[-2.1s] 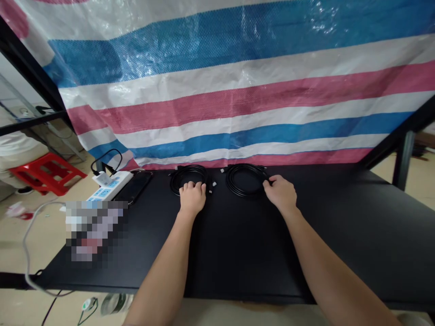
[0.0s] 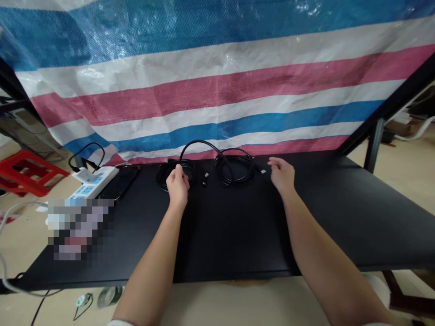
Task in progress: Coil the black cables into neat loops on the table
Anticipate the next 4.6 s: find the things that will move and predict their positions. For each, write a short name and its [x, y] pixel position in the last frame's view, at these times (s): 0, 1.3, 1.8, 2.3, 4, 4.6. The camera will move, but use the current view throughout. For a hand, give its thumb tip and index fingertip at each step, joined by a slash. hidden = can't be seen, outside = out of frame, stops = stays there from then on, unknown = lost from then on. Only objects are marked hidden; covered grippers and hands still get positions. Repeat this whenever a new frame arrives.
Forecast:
black cable with silver plugs: [219, 159] [214, 166] [210, 166] [220, 161] [235, 156] [218, 160]
left hand: [177, 159]/[181, 175] [131, 172]/[134, 177] [144, 164]/[154, 174] [161, 163]/[168, 169] [196, 172]/[200, 183] [200, 176]/[199, 187]
right hand: [267, 163]/[264, 160] [307, 149]/[292, 166] [268, 155]/[270, 162] [252, 158]/[259, 163] [254, 156]/[260, 172] [226, 168]/[231, 181]

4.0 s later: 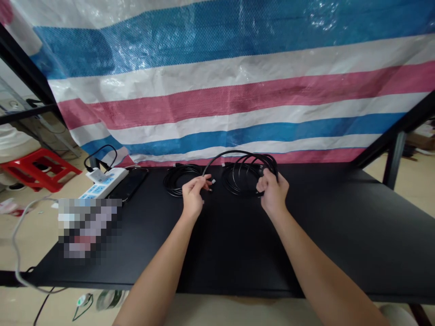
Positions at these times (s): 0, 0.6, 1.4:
black cable with silver plugs: [245, 164] [227, 167] [182, 167]
left hand: [205, 178]/[208, 189] [208, 182]/[207, 194] [166, 176]/[165, 171]
right hand: [265, 165]/[270, 182] [235, 176]/[239, 189] [195, 169]/[198, 171]

